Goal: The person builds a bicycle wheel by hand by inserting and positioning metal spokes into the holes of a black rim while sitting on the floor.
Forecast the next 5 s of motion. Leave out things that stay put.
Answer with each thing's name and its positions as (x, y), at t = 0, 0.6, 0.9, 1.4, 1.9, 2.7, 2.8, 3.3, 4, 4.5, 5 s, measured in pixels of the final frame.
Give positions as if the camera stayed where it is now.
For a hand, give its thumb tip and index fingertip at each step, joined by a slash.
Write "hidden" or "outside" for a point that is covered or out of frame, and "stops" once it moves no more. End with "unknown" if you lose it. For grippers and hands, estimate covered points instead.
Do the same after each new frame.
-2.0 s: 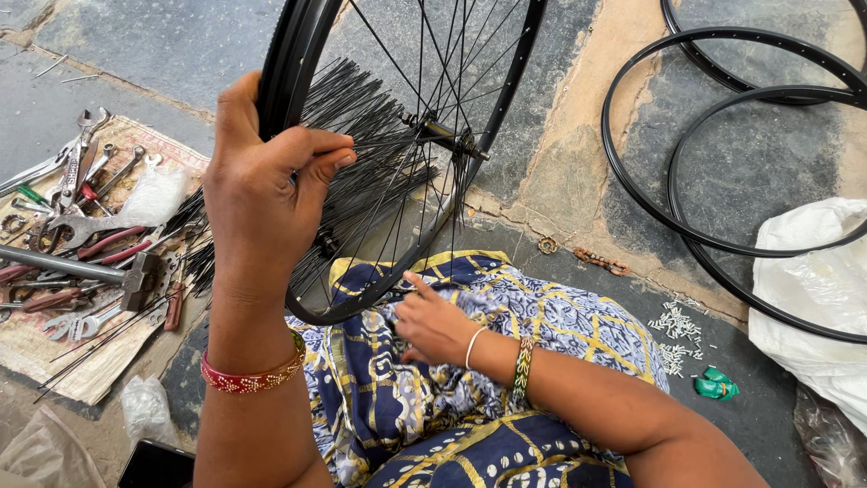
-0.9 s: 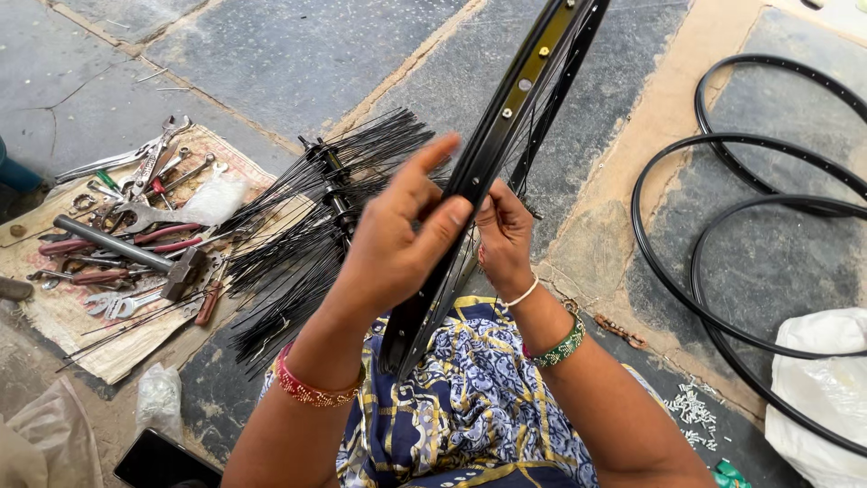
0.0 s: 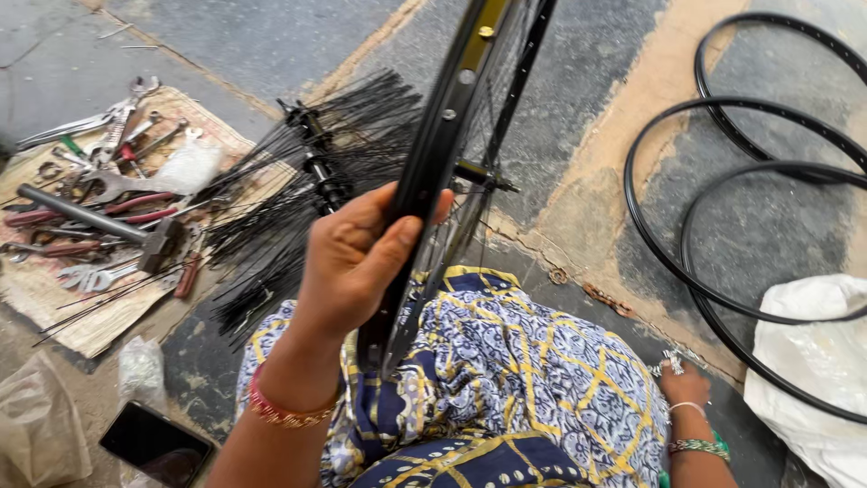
black spoked bicycle wheel: (454, 163) (474, 157) (431, 171) (424, 183) (401, 180) (418, 173) (418, 164) (411, 171) (461, 156) (476, 158) (477, 163)
left hand: (413, 220)/(424, 177) (400, 215)/(409, 180) (383, 223)/(394, 179) (413, 225)/(426, 185) (421, 233)/(435, 186) (432, 235)/(432, 240) (429, 238)/(429, 242) (402, 243)/(406, 227) (434, 225)/(412, 187) (433, 222)/(420, 201) (430, 229)/(441, 213)
right hand: (654, 337)/(678, 334) (657, 364)/(664, 368) (682, 339)/(689, 345) (523, 304)/(494, 300) (399, 193)/(342, 147) (383, 239)/(363, 213) (375, 231)/(352, 205) (352, 234)/(341, 194) (446, 213)/(426, 194) (442, 216)/(460, 218) (445, 224)/(430, 210)

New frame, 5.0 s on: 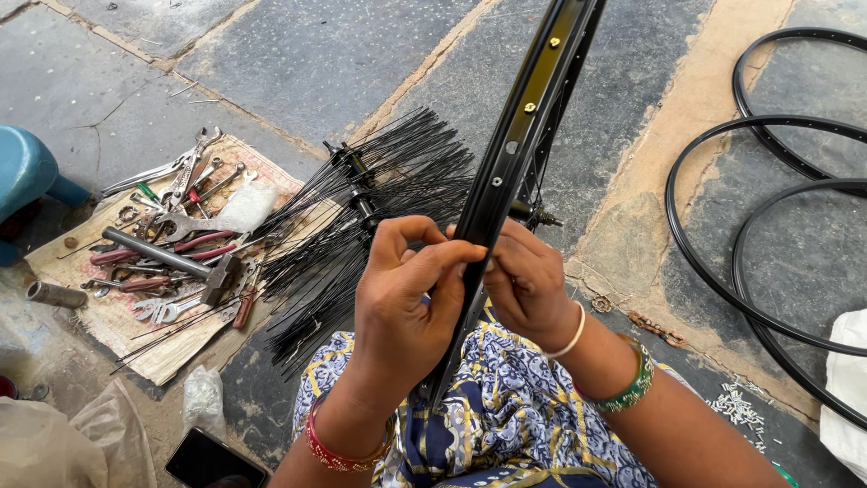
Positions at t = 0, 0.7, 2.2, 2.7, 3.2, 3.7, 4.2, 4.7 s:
black spoked bicycle wheel: (504, 197) (497, 192) (485, 205) (477, 205) (468, 199) (474, 197) (468, 206) (491, 196)
left hand: (462, 257)/(473, 243) (452, 256)/(465, 238) (435, 345)/(442, 313) (427, 338)/(437, 315) (435, 310)/(451, 284) (432, 313)/(450, 283) (429, 288)/(448, 257) (433, 275)/(447, 243)
right hand: (476, 252)/(461, 239) (467, 255)/(453, 244) (458, 228)/(480, 221) (472, 214)/(476, 212) (477, 185)/(461, 164) (479, 174)/(494, 179) (679, 350)/(709, 352) (703, 390)/(711, 390)

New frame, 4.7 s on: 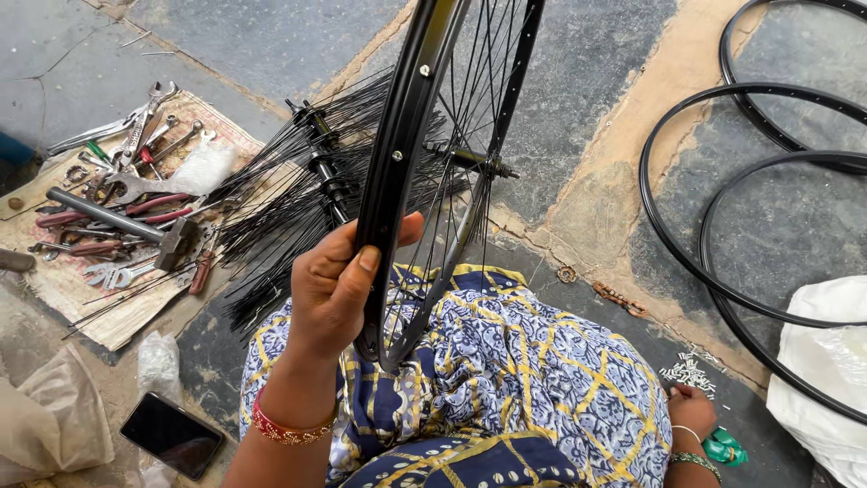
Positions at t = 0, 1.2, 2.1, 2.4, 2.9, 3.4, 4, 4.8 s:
black spoked bicycle wheel: (440, 160) (390, 169) (353, 185) (355, 182) (357, 189) (396, 184) (390, 180) (411, 157)
left hand: (374, 247)/(393, 213) (373, 273)/(392, 237) (385, 274)/(399, 234) (399, 282)/(397, 282) (385, 287)/(394, 253) (396, 294)/(403, 265) (370, 257)/(346, 216) (375, 254)/(366, 240)
right hand: (668, 366)/(676, 365) (677, 339)/(690, 333) (346, 257)/(326, 219) (332, 292)/(309, 273) (329, 295)/(297, 243) (347, 294)/(341, 269) (409, 239)/(401, 218) (394, 255)/(404, 215)

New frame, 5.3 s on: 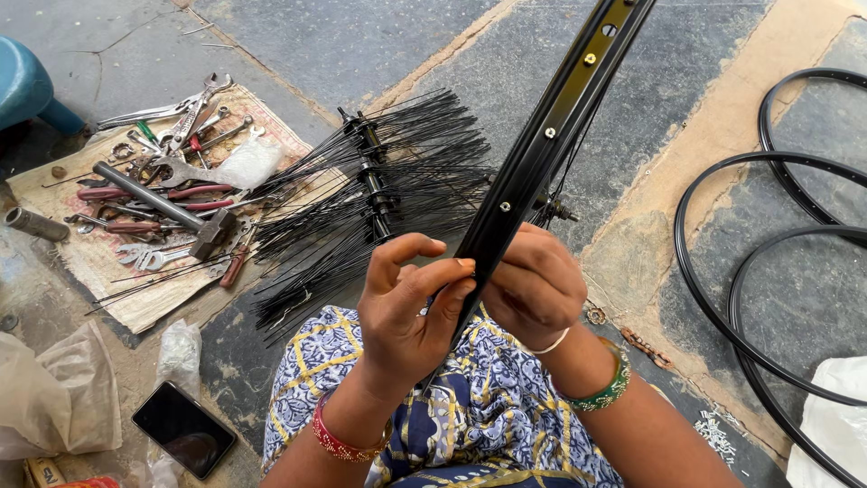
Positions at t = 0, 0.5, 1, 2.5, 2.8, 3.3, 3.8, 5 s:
black spoked bicycle wheel: (522, 190) (523, 189) (527, 185) (531, 176) (529, 171) (501, 168) (516, 162) (512, 176)
left hand: (467, 277)/(464, 258) (457, 275)/(467, 262) (460, 273)/(455, 259) (411, 302)/(377, 267) (450, 303)/(414, 257) (452, 208)/(435, 125) (419, 192)/(411, 153) (497, 236)/(500, 215)
right hand: (469, 262)/(482, 260) (470, 268)/(456, 240) (460, 259)/(477, 248) (456, 228)/(468, 212) (492, 196)/(509, 174) (490, 282)/(498, 260) (492, 355)/(480, 332) (485, 242)/(493, 242)

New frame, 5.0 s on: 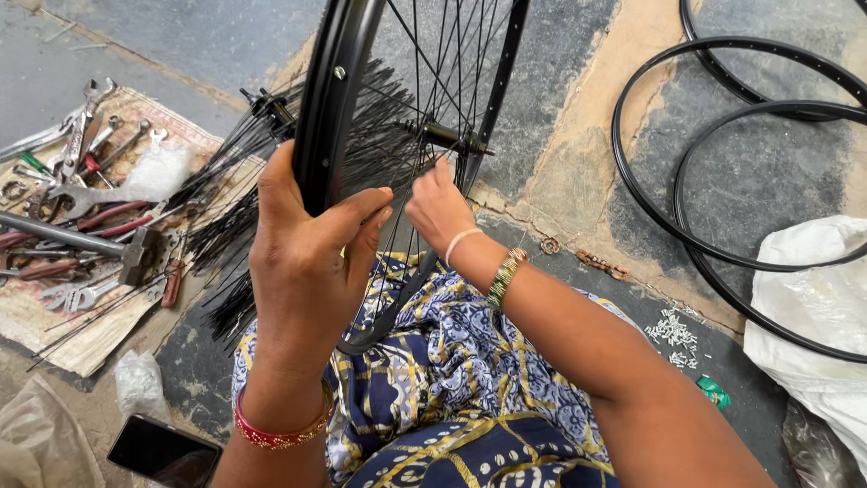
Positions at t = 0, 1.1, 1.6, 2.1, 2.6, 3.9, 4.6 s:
black spoked bicycle wheel: (413, 136) (416, 124) (421, 128) (426, 152) (397, 168) (374, 173) (340, 189)
left hand: (382, 210)/(377, 187) (356, 152)/(345, 142) (357, 172)/(351, 152) (373, 218)/(375, 157) (369, 251)/(389, 205) (362, 273)/(385, 241) (367, 271)/(384, 232)
right hand: (419, 208)/(429, 206) (411, 257)/(419, 257) (408, 226)/(397, 222) (413, 188)/(402, 180) (517, 212)/(537, 170) (666, 227)/(668, 199) (319, 278)/(286, 267)

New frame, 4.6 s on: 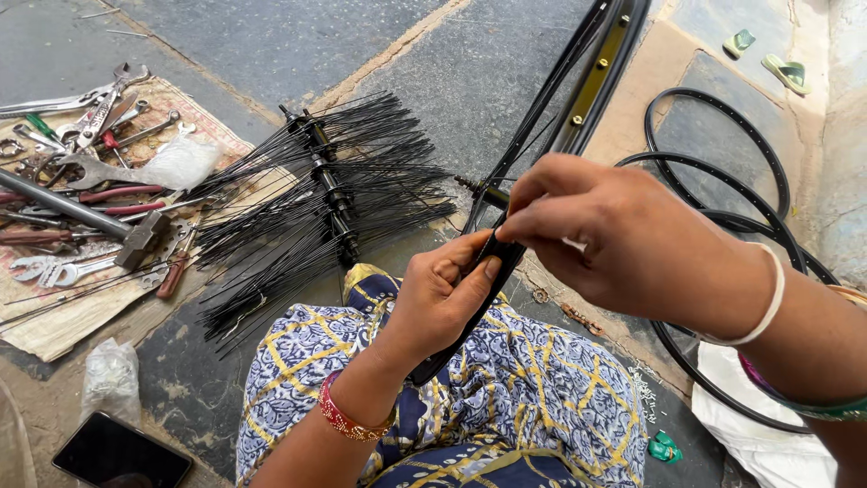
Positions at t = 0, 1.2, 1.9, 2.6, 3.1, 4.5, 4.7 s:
left hand: (496, 265)/(507, 238) (501, 270)/(510, 270) (499, 282)/(493, 286) (498, 266)/(512, 256) (503, 265)/(509, 270) (485, 265)/(493, 241) (484, 245)/(493, 232)
right hand: (533, 246)/(508, 233) (525, 262)/(503, 230) (493, 269)/(502, 260) (511, 248)/(493, 230) (521, 249)/(497, 228) (493, 255)/(491, 236) (565, 216)/(554, 202)

